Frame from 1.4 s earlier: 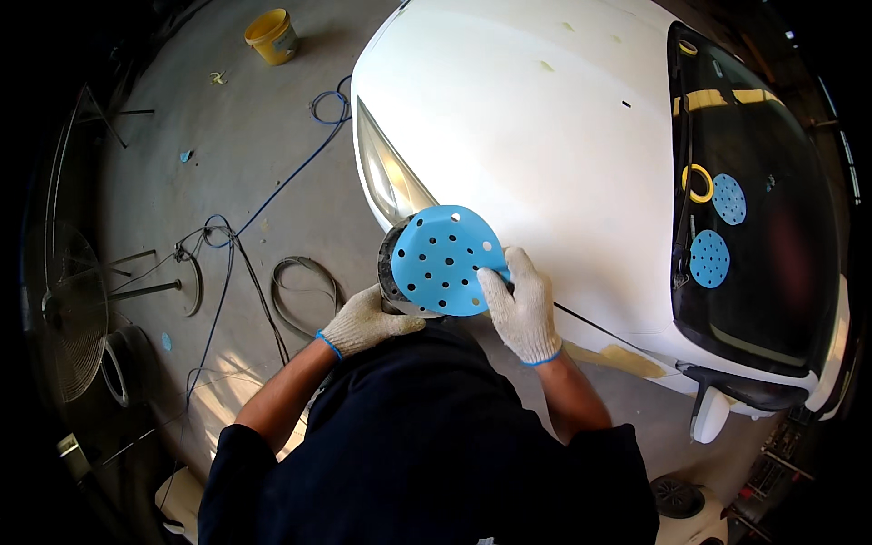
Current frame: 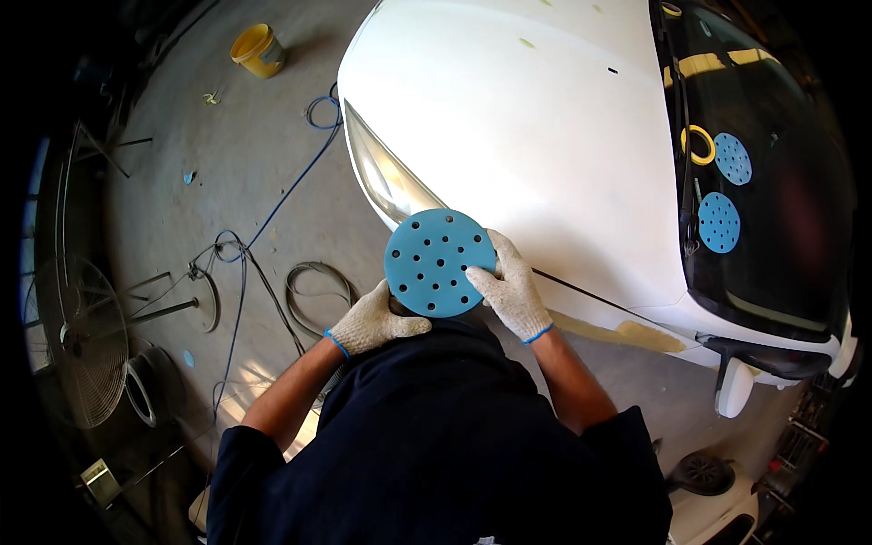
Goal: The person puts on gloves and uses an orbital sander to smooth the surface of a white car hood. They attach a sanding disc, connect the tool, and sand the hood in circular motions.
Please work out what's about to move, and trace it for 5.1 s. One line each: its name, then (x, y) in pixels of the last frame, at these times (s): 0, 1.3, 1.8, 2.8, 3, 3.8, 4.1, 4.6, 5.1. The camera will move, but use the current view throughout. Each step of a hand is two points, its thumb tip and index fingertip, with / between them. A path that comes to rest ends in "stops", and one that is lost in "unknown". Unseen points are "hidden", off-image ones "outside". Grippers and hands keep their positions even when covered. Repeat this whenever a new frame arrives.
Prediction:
blue perforated sanding disc: (440, 263) (480, 344) (486, 354) hidden hidden hidden hidden hidden hidden
black and grey orbital sander: (401, 305) (461, 345) (533, 326) (646, 409) (627, 391) (561, 398) (523, 429) (460, 513) (449, 516)
grey vacuum hose: (319, 267) (319, 267) (371, 301) (506, 376) (506, 369) hidden hidden (453, 424) (449, 420)
left hand: (430, 323)/(415, 276) (459, 375)/(447, 344) (456, 373)/(465, 348) (674, 281)/(668, 258) (664, 276)/(680, 249) (660, 253)/(681, 234) (666, 247)/(685, 226) (447, 383)/(453, 383) (468, 365)/(466, 358)
right hand: (472, 272)/(478, 239) (494, 302)/(494, 308) (505, 358)/(494, 337) (636, 417)/(644, 420) (618, 400)/(618, 399) (552, 404)/(554, 405) (512, 435)/(514, 433) (457, 509)/(458, 508) (445, 517)/(449, 513)

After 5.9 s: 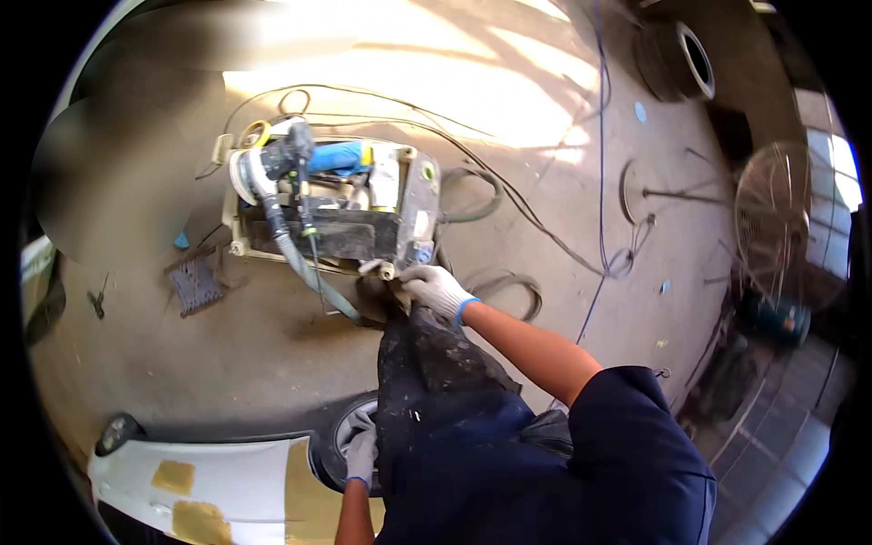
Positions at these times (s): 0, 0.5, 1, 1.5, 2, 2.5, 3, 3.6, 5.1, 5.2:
black power cord with plug: (319, 275) hidden hidden hidden hidden hidden hidden hidden (438, 250) (438, 250)
left hand: (368, 434)/(372, 433) (340, 394)/(340, 392) (481, 393)/(476, 388) (563, 342)/(557, 338) (606, 305)/(595, 305) (587, 370)/(575, 376) (598, 385)/(593, 389) (596, 383)/(597, 383) (631, 361)/(632, 360) (631, 361)/(631, 360)
right hand: (414, 286)/(407, 284) (517, 390)/(510, 386) (541, 411)/(535, 407) (562, 411)/(557, 408) (617, 373)/(614, 371) (656, 330)/(652, 328) (667, 299)/(662, 296) (563, 301)/(557, 298) (442, 257)/(447, 249) (439, 256)/(444, 247)

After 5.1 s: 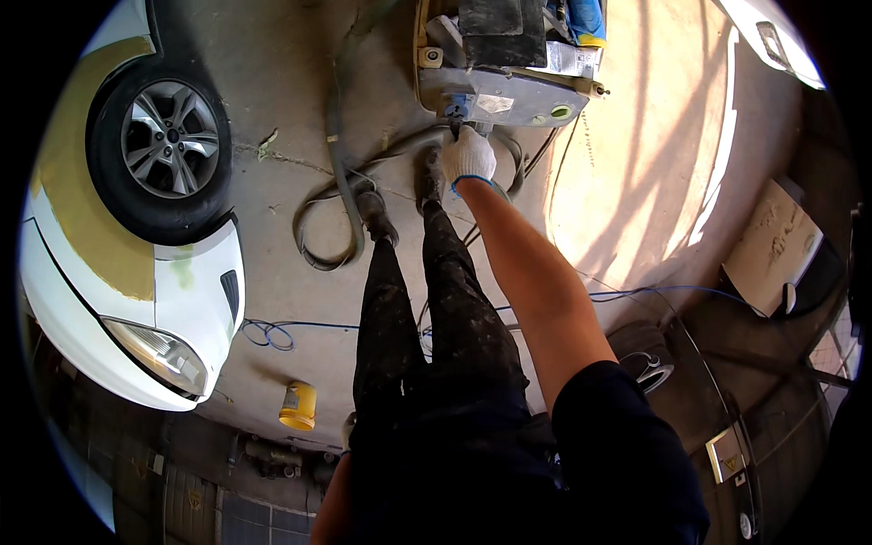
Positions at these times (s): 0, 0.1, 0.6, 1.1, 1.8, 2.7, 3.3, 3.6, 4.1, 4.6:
grey vacuum hose: (334, 136) (334, 136) (334, 136) (334, 136) (392, 27) (438, 26) (137, 148) (134, 161) (132, 178) (138, 171)
left hand: (365, 413)/(365, 412) (366, 413)/(365, 411) (363, 411)/(358, 411) (341, 393)/(340, 393) (264, 305)/(272, 313) (167, 185)/(177, 197) unknown
right hand: (450, 133)/(459, 140) (452, 130)/(461, 136) (445, 122)/(454, 129) (454, 133)/(455, 135) outside outside unknown

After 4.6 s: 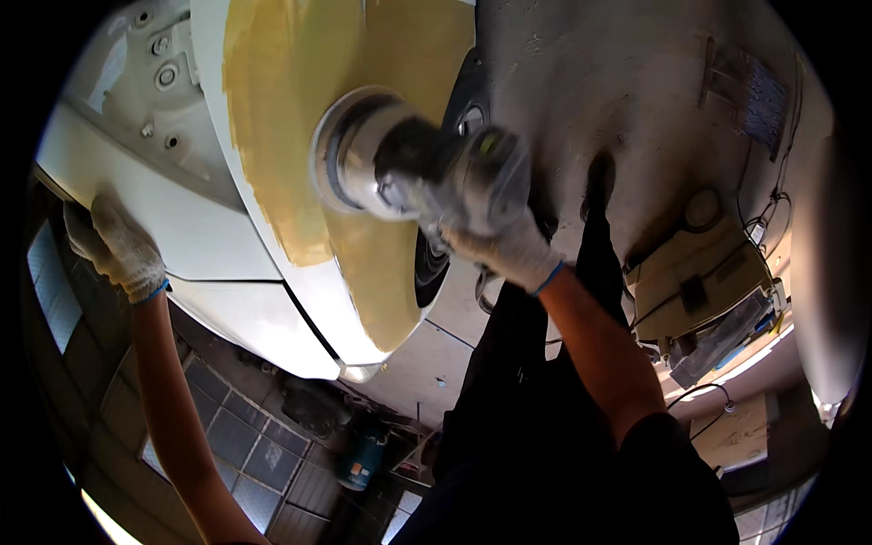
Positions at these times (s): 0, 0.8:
black and grey orbital sander: (416, 166) (414, 331)
left hand: (114, 185)/(91, 179) (125, 170)/(95, 177)
right hand: (443, 243)/(454, 172) (437, 352)/(428, 314)

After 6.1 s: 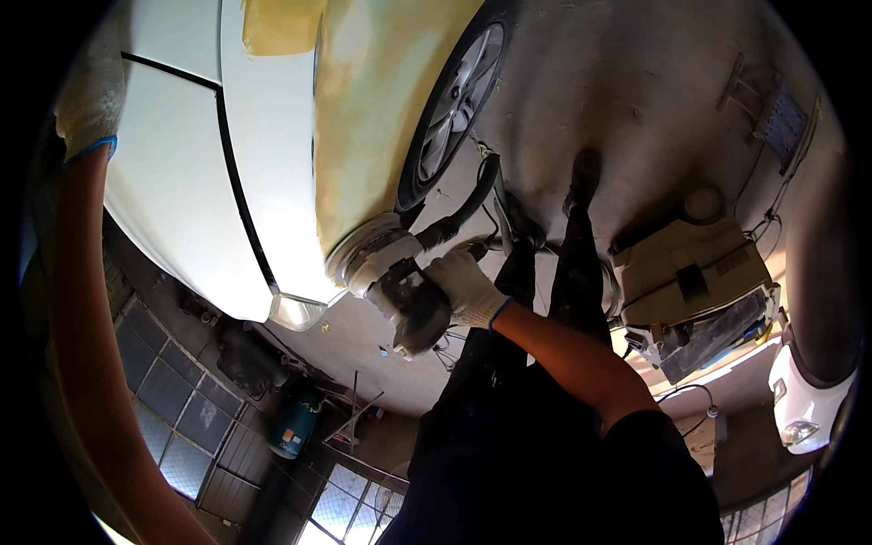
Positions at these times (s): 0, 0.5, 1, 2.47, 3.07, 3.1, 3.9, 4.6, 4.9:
black and grey orbital sander: (395, 282) (425, 219) (387, 289) (380, 251) (382, 278) (384, 270) (373, 254) (368, 269) (397, 169)
grey vacuum hose: (477, 198) (468, 223) (461, 246) (408, 349) (406, 355) (409, 345) (414, 354) (423, 359) (468, 270)
right hand: (433, 297)/(427, 280) (446, 267)/(434, 244) (412, 308)/(414, 286) (406, 288)/(409, 271) (400, 311)/(406, 289) (405, 302)/(410, 283) (398, 291)/(400, 279) (398, 295)/(403, 274) (449, 213)/(472, 194)

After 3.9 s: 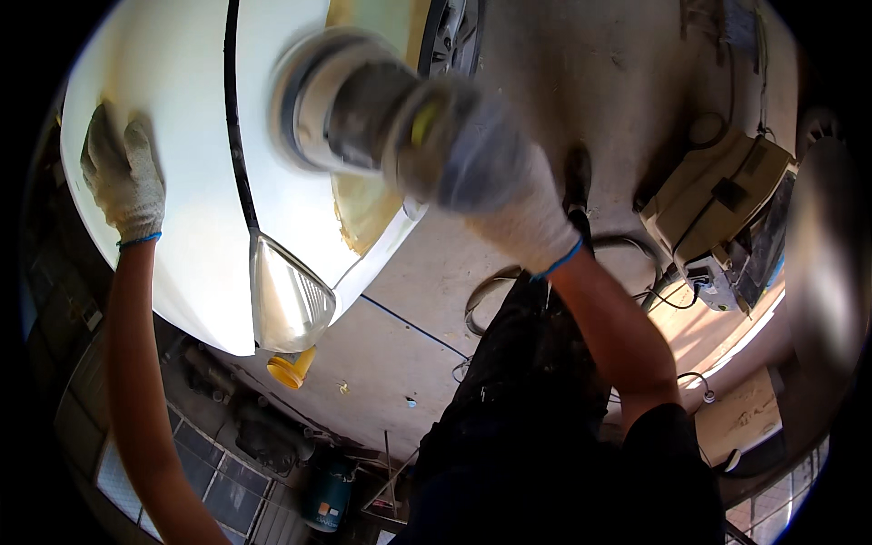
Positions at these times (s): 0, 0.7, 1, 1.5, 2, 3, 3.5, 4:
black and grey orbital sander: (395, 120) (389, 150) outside (415, 122) outside (432, 206) (431, 226) (408, 188)
grey vacuum hose: (484, 286) (499, 292) (532, 123) (548, 269) (545, 68) (613, 216) (603, 257) (584, 287)
right hand: (439, 178)/(439, 156) (440, 186)/(442, 155) (496, 28)/(511, 23) (448, 165)/(453, 109) outside (464, 241)/(459, 215) (446, 267)/(442, 242) (431, 249)/(426, 220)

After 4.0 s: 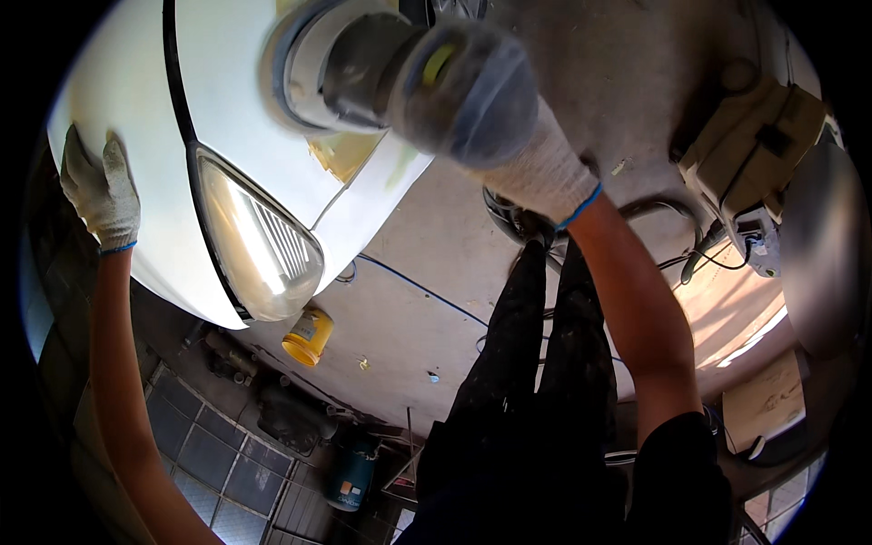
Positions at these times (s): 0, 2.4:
black and grey orbital sander: (395, 75) (422, 158)
grey vacuum hose: (654, 204) (579, 241)
right hand: (432, 158)/(423, 119) (395, 214)/(419, 161)

